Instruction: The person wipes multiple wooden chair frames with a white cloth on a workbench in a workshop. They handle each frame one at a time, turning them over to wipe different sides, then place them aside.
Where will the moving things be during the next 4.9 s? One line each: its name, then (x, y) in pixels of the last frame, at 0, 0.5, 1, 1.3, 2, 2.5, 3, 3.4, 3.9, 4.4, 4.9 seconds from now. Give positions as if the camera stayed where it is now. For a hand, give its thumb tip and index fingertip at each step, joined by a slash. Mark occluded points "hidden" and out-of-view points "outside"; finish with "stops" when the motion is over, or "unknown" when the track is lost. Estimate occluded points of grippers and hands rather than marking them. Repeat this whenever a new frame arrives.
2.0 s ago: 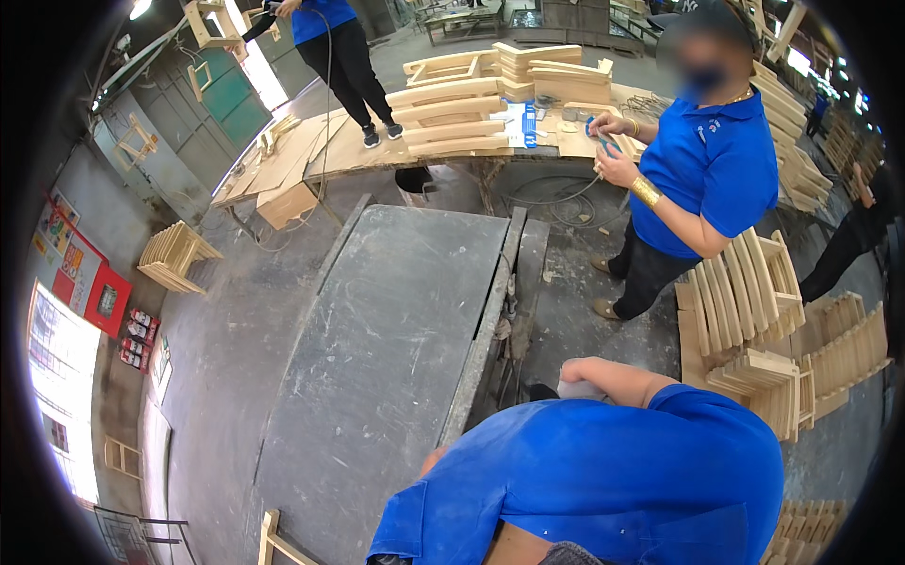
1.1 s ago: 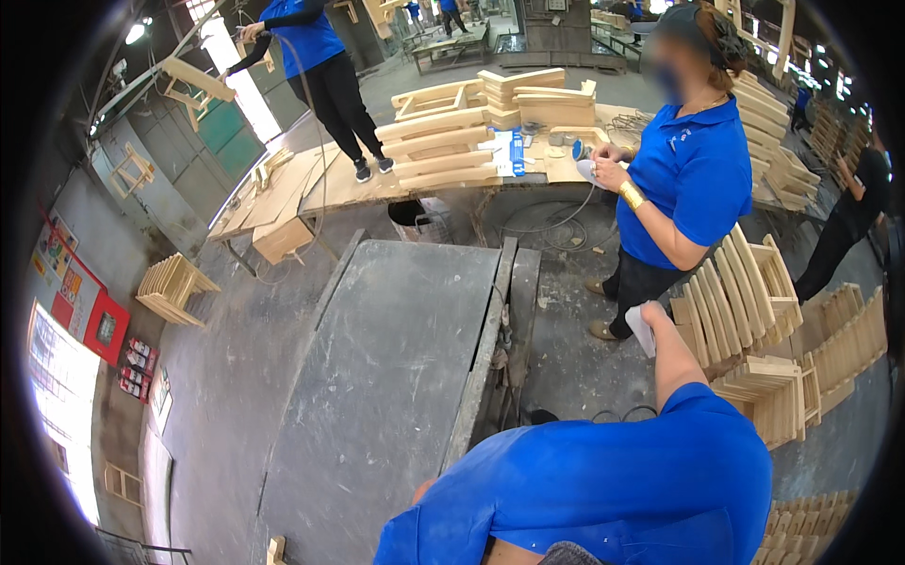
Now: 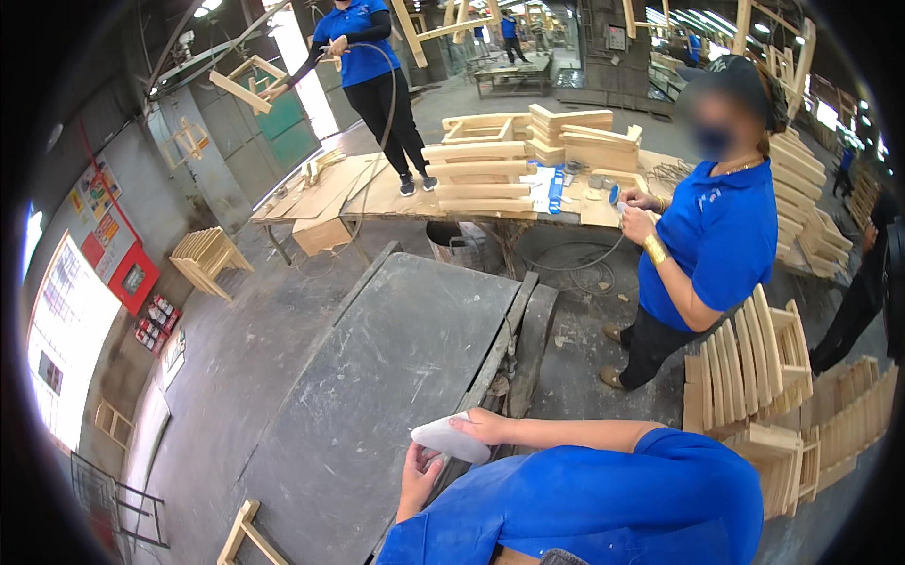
white cloth-like sanding sheet: (450, 439) (510, 423) (529, 434) (510, 456) (458, 525) (464, 510) (468, 505) (483, 425) (494, 447) (503, 429) (499, 433)
left hand: (439, 458)/(422, 436) (497, 431)/(490, 424) (513, 444)/(506, 440) (495, 476)/(497, 478) (449, 548)/(447, 551) (446, 536)/(444, 533) (459, 526)/(459, 528) (482, 522)/(490, 508) (495, 467)/(491, 460) (498, 453)/(493, 448) (495, 458)/(492, 454)
right hand: (450, 422)/(447, 428) (512, 390)/(501, 404) (529, 411)/(514, 419) (511, 435)/(497, 439) (457, 506)/(444, 504) (472, 491)/(455, 488) (471, 501)/(457, 490) (491, 433)/(486, 427) (502, 451)/(498, 451) (510, 433)/(503, 433) (508, 438)/(506, 439)

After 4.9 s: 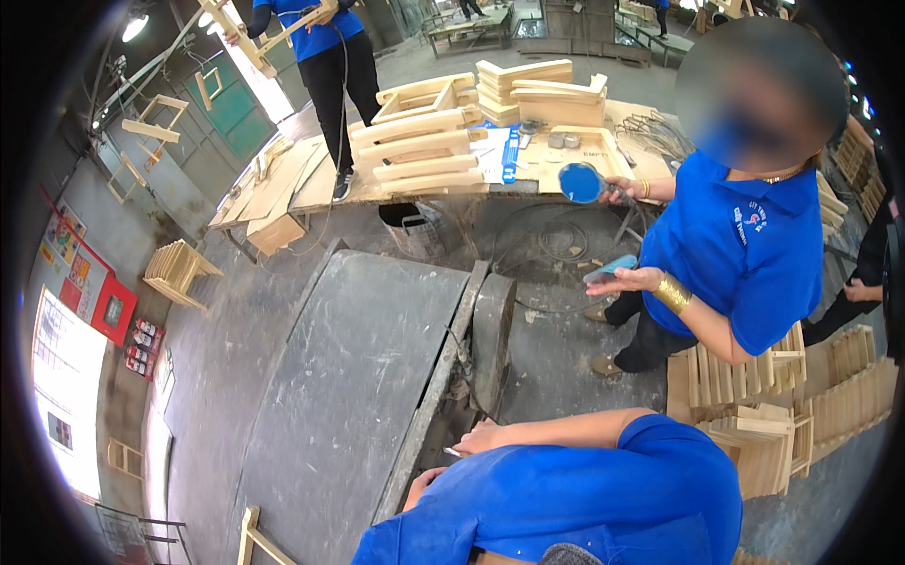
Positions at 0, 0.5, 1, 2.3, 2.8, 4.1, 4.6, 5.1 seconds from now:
white cloth-like sanding sheet: (454, 451) (452, 453) (456, 452) (453, 458) (428, 461) (412, 478) (436, 478) (485, 476)
wooden chair side frame: (247, 538) (247, 538) (247, 538) (247, 538) (247, 538) (294, 484) (292, 474) (302, 469)
right hand: (462, 457)/(463, 455) (463, 460)/(464, 457) (466, 459)/(467, 458) (460, 462)/(458, 457) (440, 471)/(435, 459) (420, 488)/(420, 482) (440, 486)/(446, 481) (480, 483)/(493, 481)

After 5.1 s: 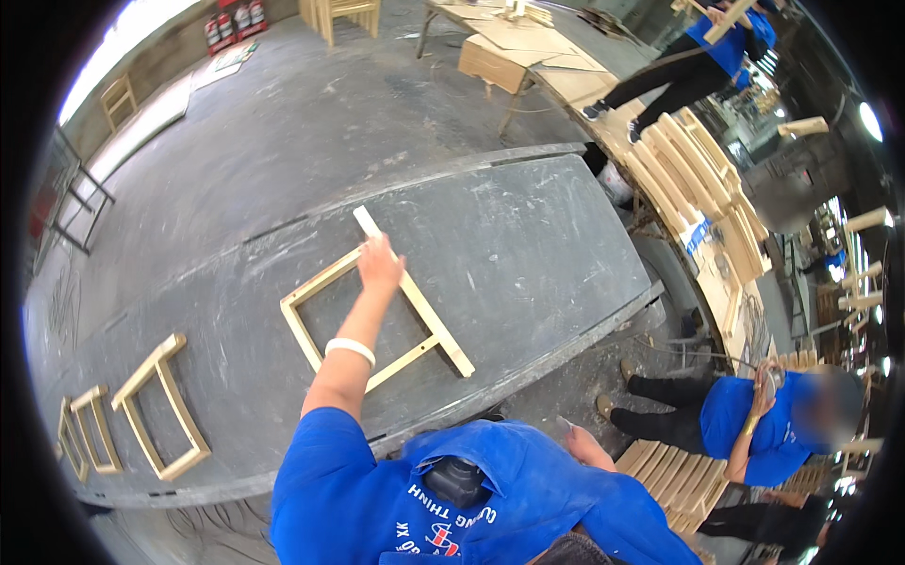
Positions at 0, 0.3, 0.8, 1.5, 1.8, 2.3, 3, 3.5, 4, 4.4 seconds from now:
white cloth-like sanding sheet: (566, 425) (569, 450) (562, 450) (608, 342) (576, 333) (547, 207) (551, 318) (556, 231) (540, 198) (560, 354)
wooden chair side frame: (412, 290) (415, 292) (416, 294) (501, 306) (538, 316) (574, 326) (575, 316) (572, 337) (576, 323) (545, 278)
left hand: (401, 263)/(381, 240) (384, 240)/(362, 215) (406, 272)/(388, 266) (483, 274)/(470, 248) (489, 275)/(506, 265) (506, 290)/(526, 271) (505, 275)/(534, 273) (519, 287)/(530, 273) (508, 265)/(531, 253) (460, 238)/(504, 227)
right hand: (565, 429)/(562, 432) (568, 444)/(566, 448) (555, 449)/(555, 447) (609, 349)/(608, 329) (568, 351)/(580, 319) (521, 240)/(538, 193) (530, 327)/(542, 291) (524, 252)/(546, 210) (511, 215)/(529, 171) (535, 360)/(546, 329)

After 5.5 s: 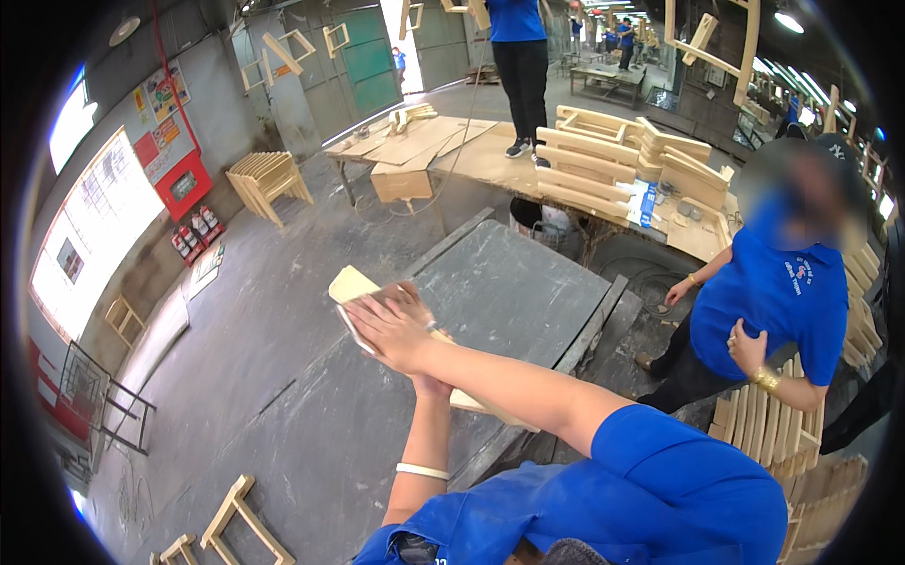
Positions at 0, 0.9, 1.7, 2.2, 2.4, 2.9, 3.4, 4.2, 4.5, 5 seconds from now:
white cloth-like sanding sheet: (379, 314) (538, 372) (506, 351) (500, 399) (506, 373) (526, 363) (504, 391) (526, 372) (515, 398) (520, 377)
wooden chair side frame: (436, 353) (425, 367) (453, 442) (472, 429) (472, 430) (478, 424) (480, 425) (484, 438) (480, 438) (467, 443)
left hand: (402, 345)/(424, 326) (341, 389)/(366, 351) (420, 463)/(436, 453) (460, 461)/(449, 441) (453, 463)/(448, 447) (456, 462)/(452, 443) (461, 461)/(457, 442) (475, 454)/(466, 443) (478, 454)/(461, 440) (436, 496)/(409, 494)
right hand: (371, 348)/(355, 314) (539, 354)/(526, 360) (508, 363)/(498, 349) (486, 412)/(497, 384) (492, 381)/(507, 362) (513, 374)/(530, 360) (490, 388)/(506, 366) (522, 379)/(522, 364) (517, 408)/(500, 394) (531, 392)/(502, 385)

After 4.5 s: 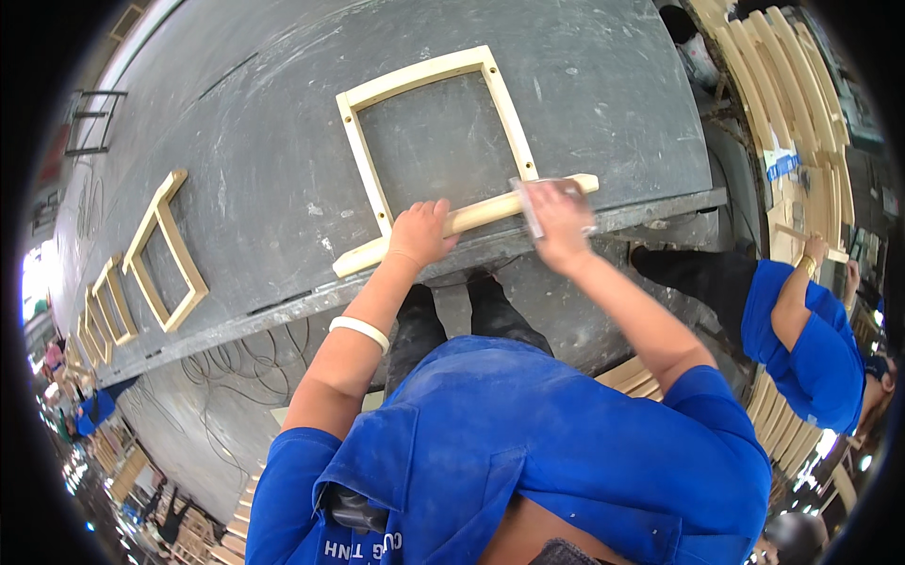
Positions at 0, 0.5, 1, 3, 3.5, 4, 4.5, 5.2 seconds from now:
white cloth-like sanding sheet: (542, 206) (568, 192) (445, 221) (587, 244) (626, 316) (606, 209) (603, 222) (598, 199)
wooden chair side frame: (467, 218) (447, 223) (467, 216) (492, 197) (502, 201) (521, 222) (538, 220) (535, 221)
left hand: (451, 239)/(442, 210) (374, 267)/(343, 250) (358, 262)/(356, 243) (383, 149)/(378, 152) (408, 121)/(390, 103) (413, 164)/(406, 154) (419, 169)/(412, 162) (421, 161)/(410, 146)
right hand: (534, 219)/(528, 189) (564, 216)/(541, 184) (443, 250)/(412, 239) (554, 253)/(555, 231) (616, 327)/(632, 312) (592, 218)/(591, 188) (589, 227)/(589, 199) (593, 201)/(596, 164)

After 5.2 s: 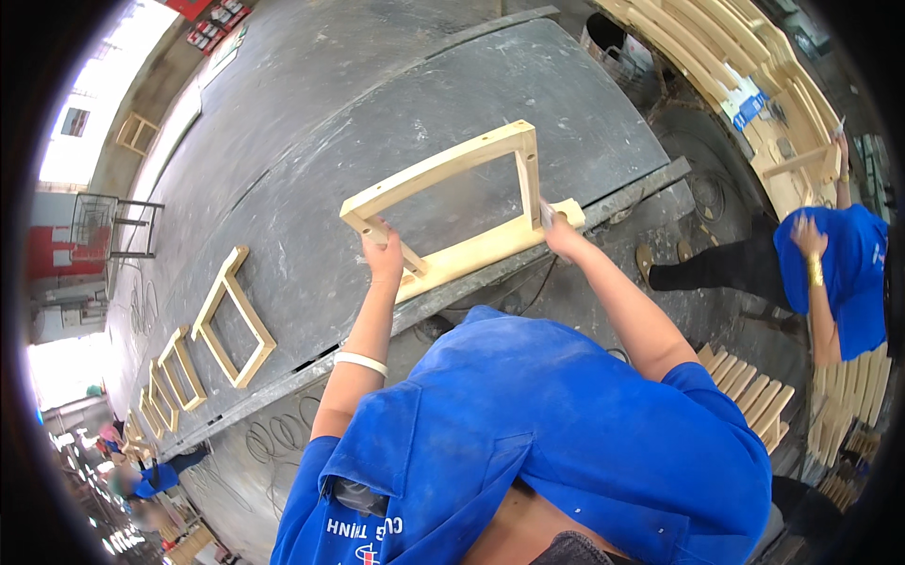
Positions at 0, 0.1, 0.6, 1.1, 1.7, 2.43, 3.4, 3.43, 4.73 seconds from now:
white cloth-like sanding sheet: (549, 216) (556, 225) (598, 225) (476, 241) (500, 211) (469, 258) (567, 268) (569, 267) (558, 184)
wooden chair side frame: (481, 250) (479, 251) (469, 246) (441, 250) (448, 237) (491, 213) (463, 226) (461, 226) (469, 233)
left hand: (391, 230)/(381, 221) (394, 229)/(379, 218) (389, 205)/(378, 209) (389, 232)/(369, 227) (422, 199)/(385, 186) (495, 111)/(445, 94) (385, 210)/(365, 201) (385, 212)/(368, 203) (458, 252)/(455, 236)
right hand: (544, 220)/(537, 187) (552, 228)/(548, 202) (597, 246)/(596, 216) (469, 266)/(444, 248) (475, 232)/(454, 216) (455, 295)/(429, 262) (556, 272)/(560, 249) (557, 269)/(560, 246) (541, 186)/(539, 169)

